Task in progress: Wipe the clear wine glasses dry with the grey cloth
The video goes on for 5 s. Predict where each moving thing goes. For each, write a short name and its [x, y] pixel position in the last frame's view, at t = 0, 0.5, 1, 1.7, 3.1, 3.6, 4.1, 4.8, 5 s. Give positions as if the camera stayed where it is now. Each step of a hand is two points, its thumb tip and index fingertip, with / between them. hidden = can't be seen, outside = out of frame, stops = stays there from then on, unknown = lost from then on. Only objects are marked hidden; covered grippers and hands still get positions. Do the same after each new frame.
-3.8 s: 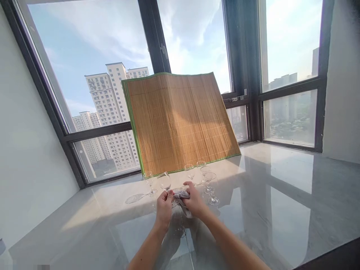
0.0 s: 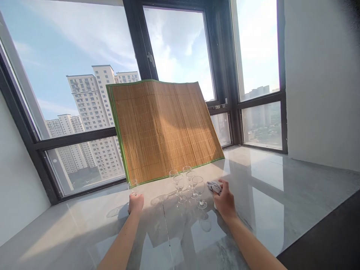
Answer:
grey cloth: [214, 187] [214, 187] [214, 187] [177, 209] [168, 206] [168, 202] [166, 212] [206, 172] [220, 173]
clear wine glass: [134, 188] [148, 185] [164, 182] [160, 194] [159, 204] [140, 197] [136, 200] [165, 203] [168, 202]
right hand: [216, 188]/[218, 181] [217, 189]/[217, 181] [217, 188]/[217, 181] [188, 213]/[176, 203] [168, 205]/[169, 189] [169, 202]/[171, 190] [164, 212]/[165, 197] [210, 177]/[208, 169] [220, 174]/[225, 170]

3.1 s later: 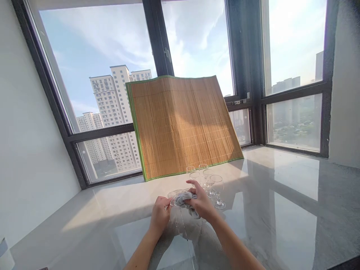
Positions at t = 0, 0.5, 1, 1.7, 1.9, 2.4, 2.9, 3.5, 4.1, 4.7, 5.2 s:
grey cloth: [185, 200] [185, 197] [183, 206] [227, 170] [242, 173] [237, 177] [234, 180] stops
clear wine glass: [175, 197] [158, 189] [155, 191] [182, 197] [185, 197] [196, 187] [196, 187] [196, 187] [196, 187] [197, 186] [192, 192]
left hand: [172, 202]/[176, 205] [168, 193]/[171, 198] [170, 195]/[170, 198] [190, 215]/[189, 216] [191, 218]/[190, 219] [191, 226]/[199, 216] [191, 213]/[194, 215] [193, 214]/[194, 221] [203, 227]/[204, 214] [208, 236]/[210, 217] [202, 227]/[201, 211]
right hand: [186, 200]/[186, 184] [186, 197]/[187, 185] [181, 206]/[181, 192] [231, 176]/[230, 167] [242, 174]/[247, 170] [238, 179]/[241, 174] [236, 182]/[236, 176] stops

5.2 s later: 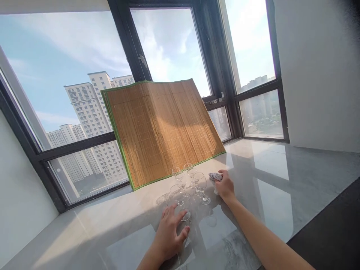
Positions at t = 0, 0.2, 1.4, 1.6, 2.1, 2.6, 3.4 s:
grey cloth: [215, 177] [216, 178] [216, 179] [215, 179] [211, 191] [205, 199] [199, 206]
clear wine glass: [177, 195] [176, 194] [132, 194] stops
clear wine glass: [199, 181] [199, 181] [199, 181] [199, 181] [198, 181] [190, 196] [158, 196]
left hand: [188, 228]/[188, 212] [189, 229]/[190, 212] [147, 213]/[145, 211] [155, 210]/[154, 205] [181, 222]/[183, 215] [192, 236]/[194, 215] [169, 212]/[167, 201]
right hand: [217, 178]/[218, 172] [217, 178]/[218, 172] [217, 179]/[218, 173] [217, 180]/[217, 173] [208, 188]/[208, 182] [202, 196]/[201, 190] [197, 203]/[195, 194]

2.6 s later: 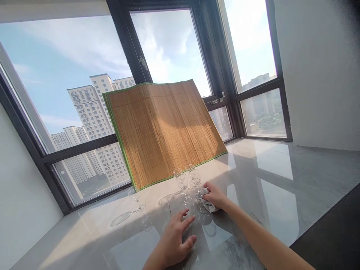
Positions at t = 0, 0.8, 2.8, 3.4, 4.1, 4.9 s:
grey cloth: [207, 200] [201, 208] [192, 210] [197, 212] [205, 205] [203, 202]
clear wine glass: [182, 182] [182, 182] [180, 185] [165, 198] [130, 214] [130, 213]
clear wine glass: [192, 197] [160, 198] [132, 203] stops
left hand: [195, 239]/[196, 217] [171, 214]/[169, 203] [170, 218]/[175, 214] [175, 225]/[177, 214] [157, 233]/[145, 224] [180, 225]/[180, 226]
right hand: [204, 198]/[203, 192] [199, 205]/[197, 196] [190, 210]/[190, 202] [196, 212]/[192, 203] [203, 203]/[200, 196] [202, 202]/[195, 191]

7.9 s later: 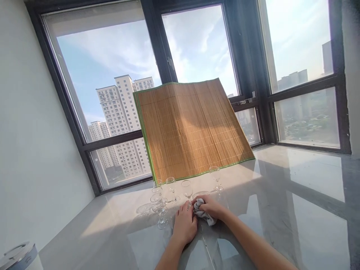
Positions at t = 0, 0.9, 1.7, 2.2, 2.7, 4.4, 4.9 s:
grey cloth: [202, 211] [220, 199] [209, 211] [211, 202] [210, 199] [203, 192] [205, 199]
clear wine glass: [188, 191] [170, 196] [170, 192] stops
clear wine glass: [214, 173] [210, 176] [193, 192] [170, 200] stops
left hand: [194, 217]/[195, 204] [196, 224]/[192, 214] [202, 223]/[202, 207] [186, 227]/[179, 213] [193, 226]/[194, 228] [177, 210]/[176, 219] [175, 209]/[164, 208]
right hand: [203, 210]/[193, 206] [221, 197]/[212, 188] [211, 210]/[201, 206] [215, 202]/[205, 190] [213, 192]/[207, 188] [207, 192]/[200, 179] [211, 204]/[205, 189]

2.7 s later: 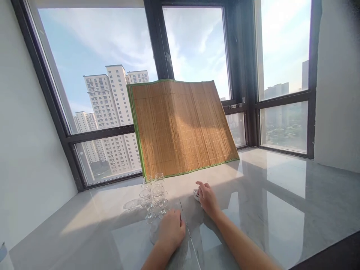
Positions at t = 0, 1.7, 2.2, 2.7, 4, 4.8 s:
grey cloth: [197, 195] [191, 188] [193, 196] [194, 197] [193, 193] [193, 205]
clear wine glass: [159, 196] [159, 195] [158, 194] [163, 193] [172, 205] [182, 204]
left hand: [181, 220]/[181, 222] [166, 206]/[165, 214] [164, 205]/[153, 204] [169, 204]/[167, 199] [175, 209]/[181, 209] [170, 209]/[178, 207]
right hand: [201, 189]/[195, 185] [195, 189]/[190, 177] [198, 200]/[193, 186] [199, 201]/[194, 187] [195, 194]/[196, 184] [192, 207]/[190, 192]

